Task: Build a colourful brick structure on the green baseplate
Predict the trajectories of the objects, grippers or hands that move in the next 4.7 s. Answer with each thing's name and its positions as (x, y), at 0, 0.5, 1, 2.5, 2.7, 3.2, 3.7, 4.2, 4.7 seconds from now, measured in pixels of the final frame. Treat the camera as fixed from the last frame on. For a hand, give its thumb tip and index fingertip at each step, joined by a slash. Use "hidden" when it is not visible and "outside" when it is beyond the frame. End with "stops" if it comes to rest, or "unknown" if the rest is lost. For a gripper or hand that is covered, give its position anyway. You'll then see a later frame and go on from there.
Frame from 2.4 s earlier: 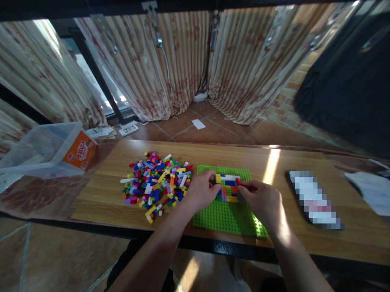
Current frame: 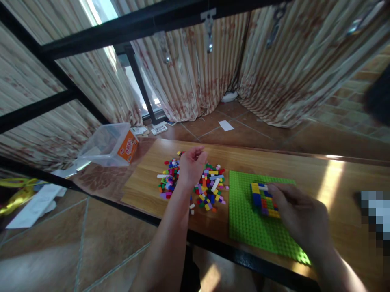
long light blue brick: hidden hidden (214, 178) (222, 173) (222, 174) (213, 163) (253, 171) (291, 196) (287, 197)
left hand: (207, 153)/(206, 148) (202, 156)/(202, 151) (195, 156)/(196, 152) (220, 178)/(225, 178) (221, 179)/(221, 181) (215, 168)/(217, 169) (248, 180)/(246, 179) (255, 195)/(254, 182) (255, 196)/(255, 184)
right hand: (270, 188)/(266, 189) (225, 187)/(219, 180) (221, 185)/(215, 185) (221, 177)/(221, 170) (220, 178)/(220, 170) (211, 185)/(207, 180) (249, 175)/(243, 176) (288, 197)/(287, 199) (281, 193)/(281, 194)

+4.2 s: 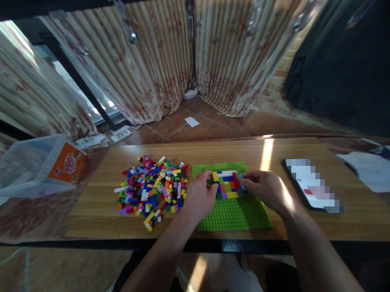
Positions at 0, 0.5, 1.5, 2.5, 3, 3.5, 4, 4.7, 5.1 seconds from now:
left hand: (215, 185)/(213, 173) (216, 186)/(215, 175) (216, 186)/(216, 175) (223, 186)/(221, 174) (176, 157)/(176, 150) (154, 154)/(155, 149) (133, 153)/(134, 148) (130, 153)/(131, 150) (155, 154)/(154, 151)
right hand: (240, 179)/(241, 181) (235, 177)/(236, 178) (237, 174)/(236, 180) (240, 179)/(241, 177) (210, 184)/(209, 183) (189, 201)/(183, 203) (161, 211)/(158, 205) (149, 216)/(150, 209) (184, 183)/(185, 181)

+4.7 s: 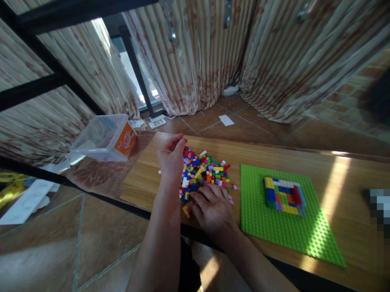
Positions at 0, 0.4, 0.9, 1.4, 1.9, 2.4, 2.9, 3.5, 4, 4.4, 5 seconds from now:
dark blue brick: hidden (235, 173) (310, 185) (293, 189) (290, 188) (289, 188) (289, 187) (288, 187) (288, 187) (286, 188) (284, 187)
left hand: (186, 139)/(185, 136) (208, 145)/(206, 142) (251, 170)/(255, 167) (258, 181)/(263, 178) (257, 182)/(263, 180) (257, 182)/(262, 181) (256, 183)/(262, 184) (255, 184)/(259, 184) (254, 185)/(259, 184) (255, 185)/(259, 185) (269, 190)/(274, 189)
right hand: (190, 202)/(190, 196) (235, 181)/(236, 179) (321, 184)/(311, 182) (300, 184)/(288, 184) (295, 183)/(287, 185) (284, 187)/(295, 175) (285, 187)/(296, 178) (286, 188)/(294, 179) (287, 188)/(295, 179) (293, 185)/(294, 181) (290, 184)/(290, 183)

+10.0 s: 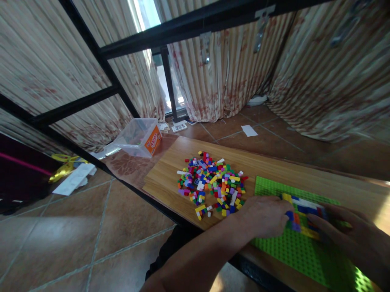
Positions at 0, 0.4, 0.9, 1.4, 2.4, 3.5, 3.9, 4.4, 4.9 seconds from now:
small white brick: hidden hidden hidden hidden (257, 184) (243, 198) (261, 198) (323, 211) (328, 222)
left hand: (288, 217)/(291, 216) (278, 196)/(283, 197) (232, 157)/(235, 153) (224, 153)/(227, 150) (257, 189)/(253, 191) (229, 187)/(226, 188) (220, 185)/(219, 188) (225, 177)/(223, 178) (237, 174)/(237, 175)

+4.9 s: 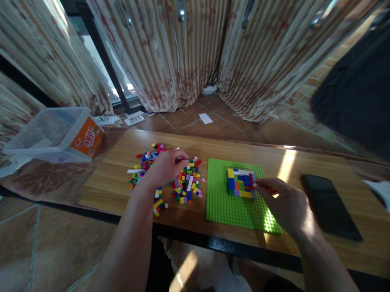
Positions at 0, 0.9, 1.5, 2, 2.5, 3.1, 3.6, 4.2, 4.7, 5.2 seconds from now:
small pale brick: hidden hidden hidden hidden hidden hidden hidden (195, 185) (248, 185) (245, 187)
right hand: (257, 185)/(255, 185) (251, 187)/(249, 187) (255, 180)/(256, 179) (249, 182)/(253, 180) (250, 182)/(254, 180) (197, 202)/(192, 201) (168, 209)/(163, 204) (199, 187)/(191, 184) (250, 186)/(248, 184) (248, 187)/(245, 188)

